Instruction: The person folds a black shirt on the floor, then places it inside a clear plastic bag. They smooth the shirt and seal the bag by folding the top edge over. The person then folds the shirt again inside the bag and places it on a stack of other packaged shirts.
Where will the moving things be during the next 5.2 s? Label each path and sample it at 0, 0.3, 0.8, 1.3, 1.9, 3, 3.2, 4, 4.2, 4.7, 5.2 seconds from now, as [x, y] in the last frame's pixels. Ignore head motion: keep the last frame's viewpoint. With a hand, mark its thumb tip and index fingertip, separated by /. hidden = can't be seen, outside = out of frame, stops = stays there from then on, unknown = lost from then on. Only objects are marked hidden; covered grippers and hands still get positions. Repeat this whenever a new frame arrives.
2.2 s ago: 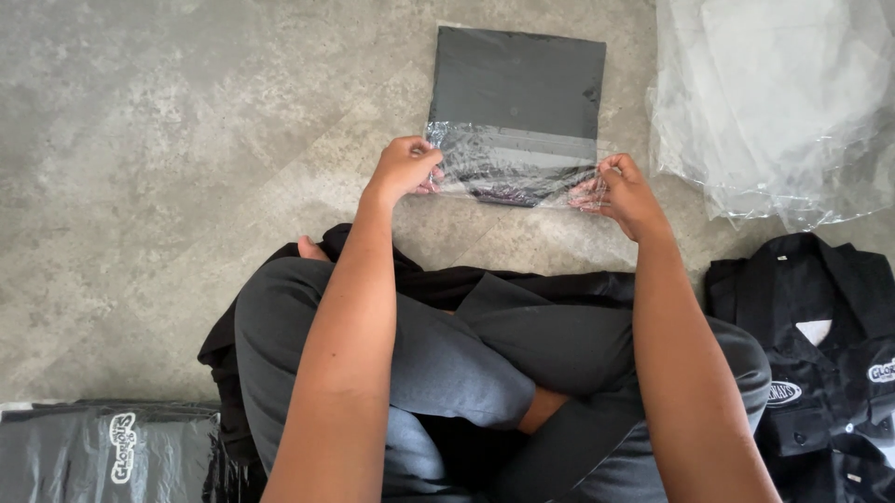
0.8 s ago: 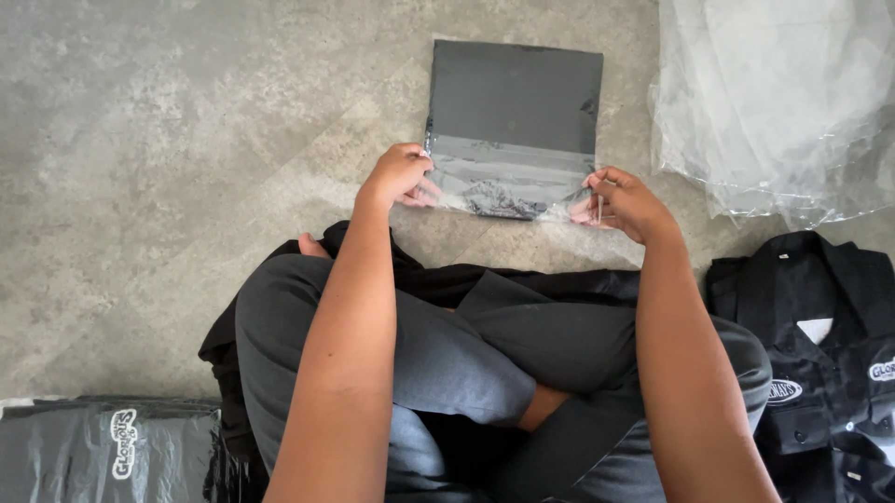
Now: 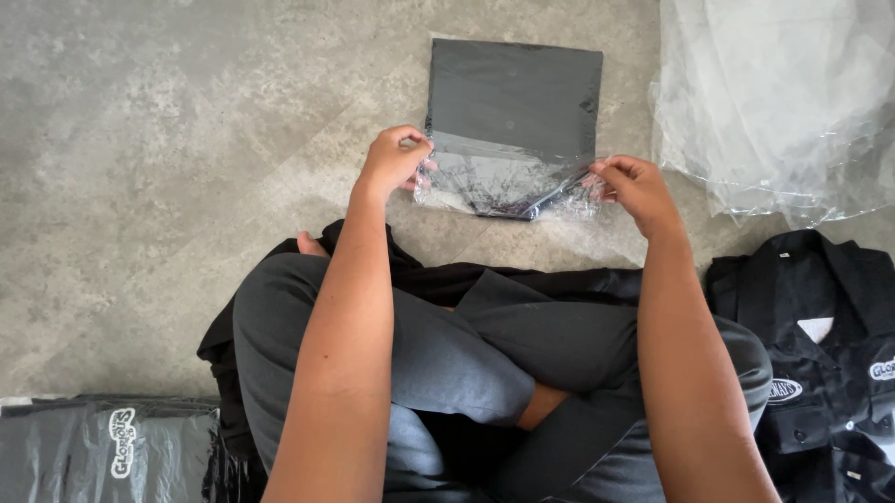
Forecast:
left hand: [429, 145]/[430, 146] [426, 144]/[428, 140] [424, 138]/[427, 136] [421, 138]/[424, 137] [419, 138]/[420, 137] [428, 144]/[428, 143] [430, 144]/[429, 145] [426, 145]/[423, 147] [426, 146]/[424, 147] [427, 145]/[425, 148] [446, 127]/[446, 121]
right hand: [595, 166]/[594, 168] [603, 159]/[603, 160] [606, 158]/[605, 160] [603, 154]/[601, 156] [602, 157]/[599, 162] [601, 161]/[599, 166] [599, 162]/[600, 165] [604, 151]/[615, 139] [544, 157]/[545, 149] [494, 203]/[502, 159] [501, 197]/[508, 156]

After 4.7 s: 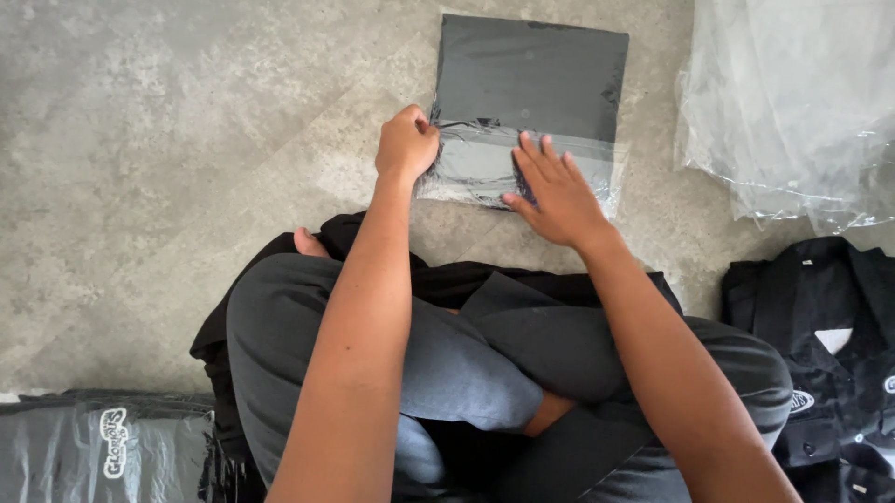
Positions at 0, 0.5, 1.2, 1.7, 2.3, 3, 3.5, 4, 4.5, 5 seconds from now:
folded black shirt in clear plastic bag: [527, 115] [528, 116] [528, 115] [526, 116] [525, 118] [525, 121] [527, 119] [542, 121] [559, 109] [525, 167]
left hand: [434, 133]/[431, 135] [456, 116]/[456, 109] [471, 141]/[469, 143] [443, 136]/[439, 136] [418, 145]/[435, 138] [422, 149]/[430, 139] [431, 138]/[434, 135] [432, 111]/[433, 121] [435, 90]/[424, 112] [428, 106]/[426, 113]
right hand: [504, 200]/[514, 152] [513, 194]/[521, 149] [516, 191]/[519, 152] [529, 181]/[532, 146] [632, 180]/[601, 155] [603, 182]/[602, 156] [609, 171]/[604, 157] [655, 156]/[643, 146] [679, 118]/[684, 155] [637, 124]/[613, 145]

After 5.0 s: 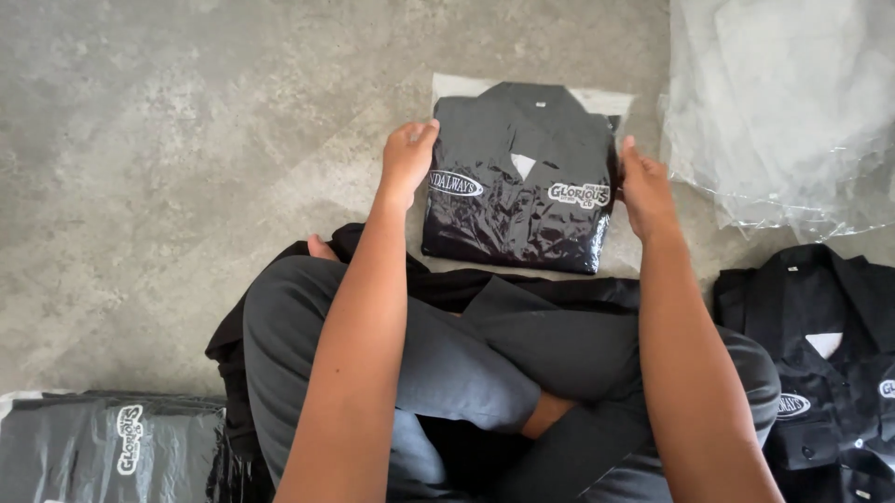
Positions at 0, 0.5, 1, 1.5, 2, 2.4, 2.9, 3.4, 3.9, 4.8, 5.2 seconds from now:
left hand: [433, 125]/[431, 132] [442, 157]/[434, 159] [491, 140]/[470, 116] [508, 157]/[488, 117] [508, 157]/[488, 119] [507, 156]/[488, 120] [507, 157]/[488, 122] [502, 151]/[485, 119] [454, 120]/[424, 104] [496, 144]/[476, 105] [496, 143]/[476, 105]
right hand: [623, 139]/[602, 159] [597, 162]/[598, 176] [552, 154]/[575, 121] [521, 172]/[546, 133] [522, 170]/[546, 133] [522, 170]/[544, 134] [520, 169]/[543, 136] [519, 168]/[542, 135] [522, 167]/[544, 132] [543, 146]/[568, 114] [542, 145]/[566, 115]

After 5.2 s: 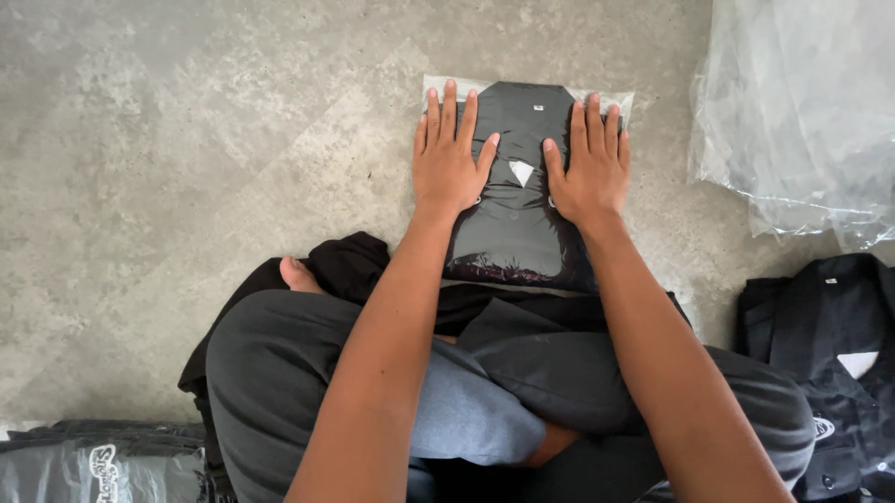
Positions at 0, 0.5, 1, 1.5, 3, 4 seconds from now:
left hand: [496, 138]/[472, 91] [496, 139]/[473, 94] [496, 138]/[473, 94] [476, 107]/[452, 86] [459, 138]/[437, 129] [457, 148]/[439, 151]
right hand: [550, 142]/[580, 103] [550, 143]/[580, 105] [549, 144]/[579, 107] [582, 123]/[594, 108] [601, 163]/[611, 154] [590, 158]/[601, 163]

